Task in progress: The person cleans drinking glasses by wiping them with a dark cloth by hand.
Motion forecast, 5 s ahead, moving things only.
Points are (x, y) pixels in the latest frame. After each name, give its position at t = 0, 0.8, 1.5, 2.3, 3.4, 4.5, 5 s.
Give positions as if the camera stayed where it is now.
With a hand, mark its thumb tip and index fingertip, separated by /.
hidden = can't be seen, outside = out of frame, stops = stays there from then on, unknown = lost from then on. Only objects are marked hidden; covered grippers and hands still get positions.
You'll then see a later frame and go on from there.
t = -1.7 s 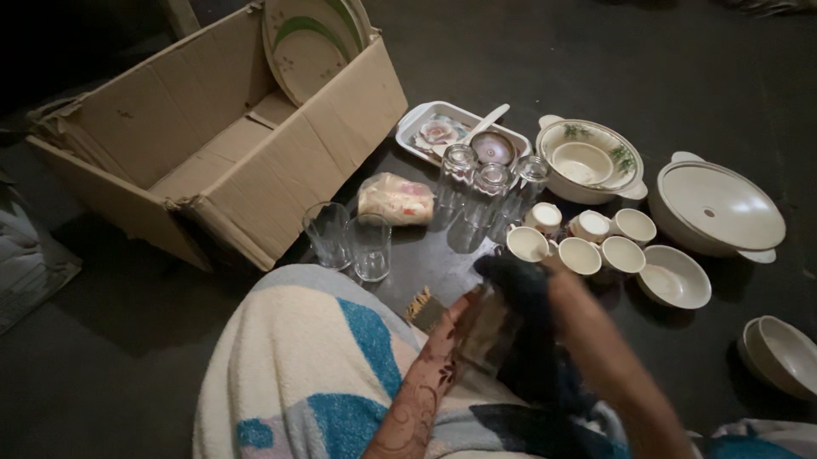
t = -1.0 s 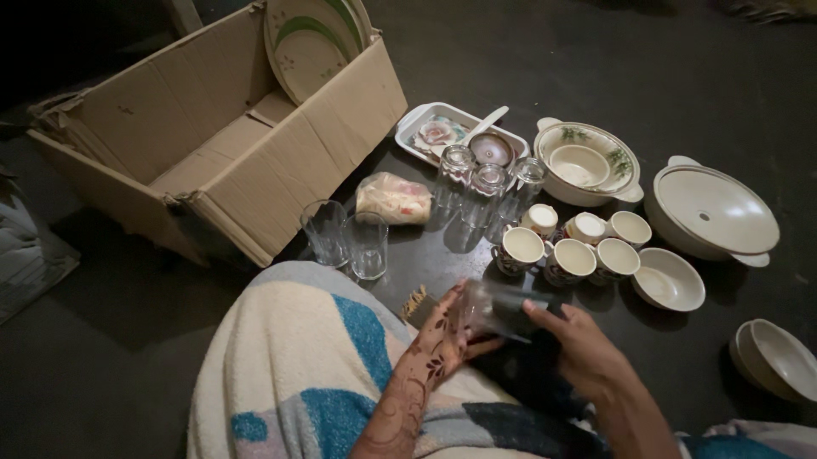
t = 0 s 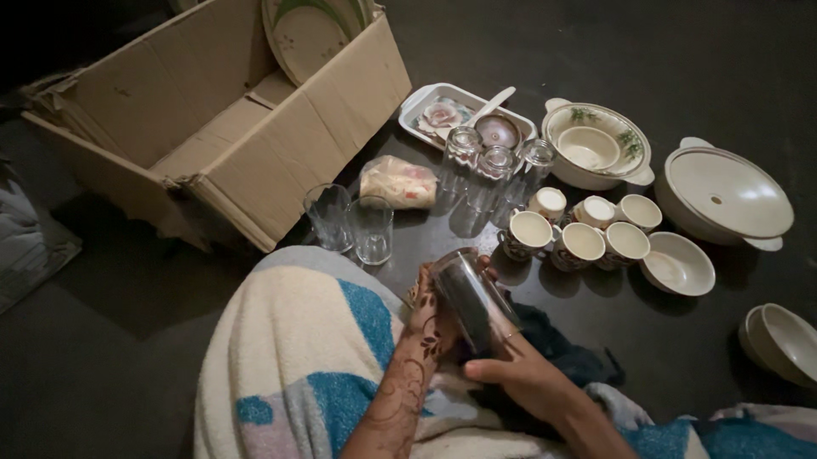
clear drinking glass: (472, 301) (473, 295) (469, 290) (444, 287) (457, 286) (457, 294) (463, 293)
dark cloth: (536, 342) (538, 333) (529, 324) (516, 320) (509, 327) (508, 298) (536, 287)
left hand: (431, 256)/(473, 254) (441, 253)/(470, 261) (428, 255)/(450, 258) (410, 257)/(442, 260) (411, 253)/(438, 256) (419, 248)/(450, 256) (422, 244)/(454, 253)
right hand: (466, 370)/(466, 297) (444, 356)/(465, 290) (463, 344)/(460, 294) (462, 388)/(460, 300) (502, 343)/(489, 299) (519, 300)/(522, 282) (581, 260)/(580, 253)

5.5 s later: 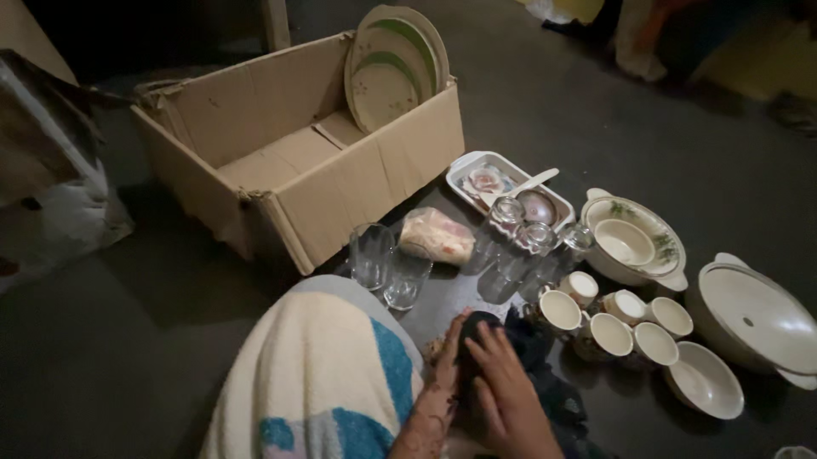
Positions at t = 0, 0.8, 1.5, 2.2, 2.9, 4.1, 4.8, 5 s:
clear drinking glass: (472, 357) (477, 360) (479, 361) (481, 363) (472, 371) (484, 365) (514, 366) (550, 362)
dark cloth: (530, 376) (559, 387) (529, 377) (589, 354) (577, 375) (528, 391) (545, 394) (566, 416)
left hand: (457, 316)/(483, 324) (443, 308)/(466, 317) (456, 323)/(481, 328) (458, 309)/(483, 321) (461, 320)/(490, 333) (461, 322)/(488, 340) (486, 323)/(503, 333) (507, 336)/(520, 338)
right hand: (480, 381)/(471, 340) (621, 366)/(617, 345) (469, 388)/(466, 349) (595, 364)/(614, 348) (658, 359)/(670, 341) (536, 382)/(543, 367) (567, 375)/(571, 353) (598, 369)/(588, 367)

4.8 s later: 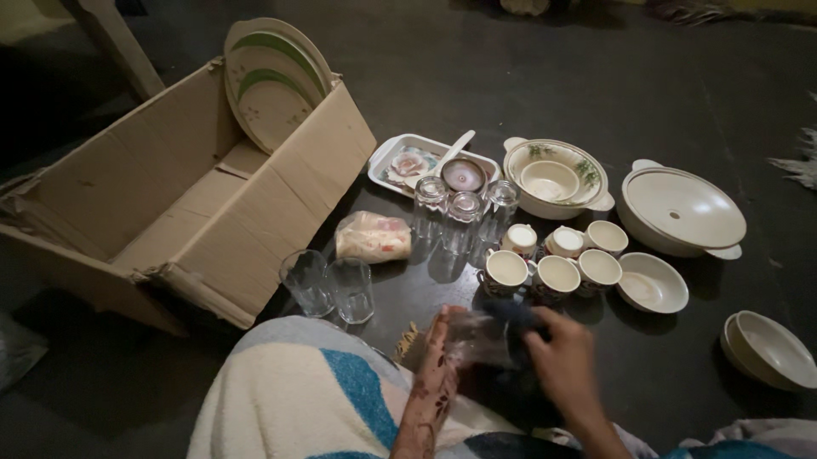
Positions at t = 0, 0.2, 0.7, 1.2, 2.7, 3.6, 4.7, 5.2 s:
clear drinking glass: (480, 339) (509, 324) (488, 319) (465, 301) (605, 315) (625, 317) (595, 320) (532, 317)
dark cloth: (513, 357) (537, 370) (585, 346) (524, 352) (538, 362) (561, 356) (540, 362) (517, 368)
left hand: (442, 309)/(462, 311) (460, 317)/(476, 312) (455, 324)/(477, 325) (439, 321)/(462, 312) (543, 348)/(545, 309) (550, 315)/(536, 313) (538, 318)/(549, 308) (486, 295)/(518, 300)
right hand: (528, 331)/(526, 309) (554, 314)/(546, 316) (635, 291)/(599, 286) (462, 369)/(465, 337) (614, 292)/(587, 294) (644, 291)/(607, 292) (617, 301)/(579, 303) (546, 324)/(550, 302)

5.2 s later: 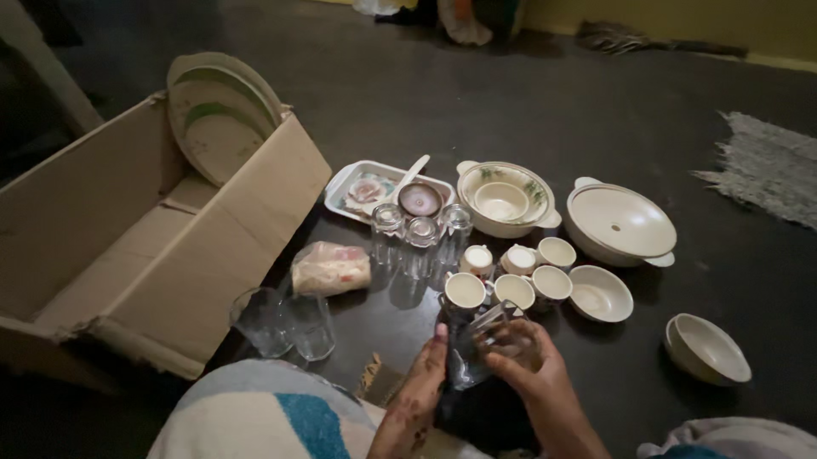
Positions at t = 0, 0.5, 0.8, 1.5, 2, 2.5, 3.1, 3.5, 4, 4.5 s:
clear drinking glass: (486, 344) (471, 360) (481, 365) (485, 349) (481, 358) (480, 361) (478, 361) (495, 345) (493, 350) (508, 339)
dark cloth: (475, 398) (461, 402) (465, 400) (460, 389) (458, 387) (464, 389) (459, 380) (471, 388) (476, 398) (474, 391)
left hand: (439, 326)/(473, 327) (416, 335)/(444, 338) (431, 332)/(431, 330) (426, 335)/(445, 342) (411, 330)/(445, 328) (426, 358)/(443, 328) (414, 328)/(454, 329) (431, 342)/(468, 334) (442, 347)/(470, 340) (445, 368)/(417, 296)
right hand: (500, 351)/(504, 327) (473, 402)/(480, 310) (489, 341)/(475, 352) (493, 334)/(502, 340) (464, 369)/(485, 332) (476, 361)/(490, 332) (485, 351)/(491, 334) (491, 339)/(520, 315) (512, 332)/(505, 333) (517, 335)/(548, 306)

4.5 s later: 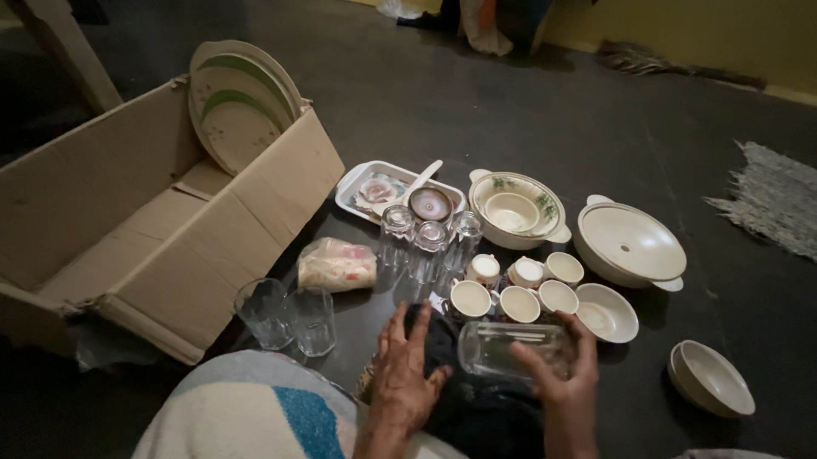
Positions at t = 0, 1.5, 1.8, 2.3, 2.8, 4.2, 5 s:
clear drinking glass: (513, 351) (422, 341) (440, 341) (449, 397) (442, 376) (453, 416) (452, 419)
dark cloth: (475, 402) (485, 398) (482, 388) (478, 407) (460, 413) (477, 404) (481, 403)
left hand: (447, 375)/(423, 300) (397, 321)/(408, 318) (412, 340)/(444, 331) (392, 327)/(460, 365) (384, 341)/(422, 351) (411, 361)/(436, 366) (412, 360)/(437, 377)
right hand: (524, 347)/(556, 320) (527, 340)/(513, 338) (430, 394)/(437, 339) (486, 405)/(471, 386) (490, 384)/(473, 360) outside/(428, 399) outside/(441, 402)

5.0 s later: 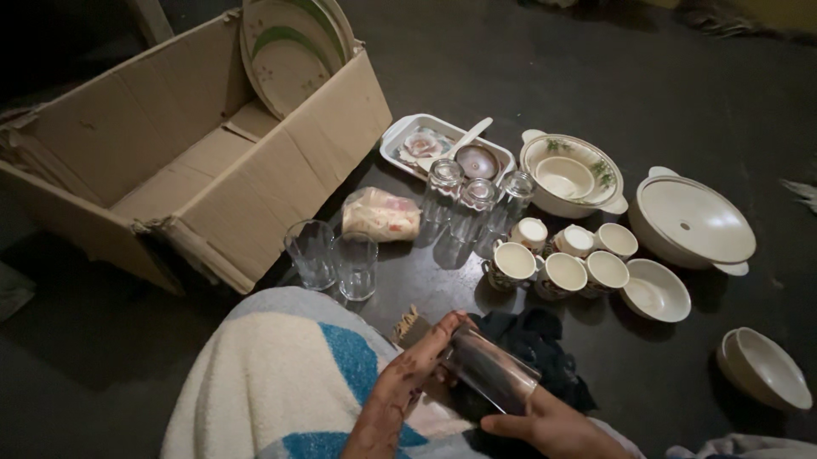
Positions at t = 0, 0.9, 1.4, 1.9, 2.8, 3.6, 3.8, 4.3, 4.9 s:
clear drinking glass: (492, 370) (560, 328) (558, 324) (551, 321) (466, 318) (437, 317) (452, 316) (454, 319) (468, 319)
dark cloth: (523, 357) (543, 348) (529, 390) (526, 389) (544, 361) (531, 351) (535, 349) (532, 351) (527, 369)
left hand: (455, 310)/(477, 329) (604, 362)/(564, 283) (609, 367)/(548, 283) (587, 362)/(550, 278) (452, 287)/(477, 286) (408, 293)/(446, 295) (418, 294)/(452, 298) (419, 293)/(452, 288) (418, 289)/(450, 282)
right hand: (484, 418)/(481, 353) (565, 366)/(551, 321) (552, 356)/(535, 357) (554, 357)/(535, 356) (464, 387)/(451, 334) (460, 360)/(458, 308) (495, 338)/(481, 301) (503, 342)/(481, 309) (515, 333)/(517, 312)

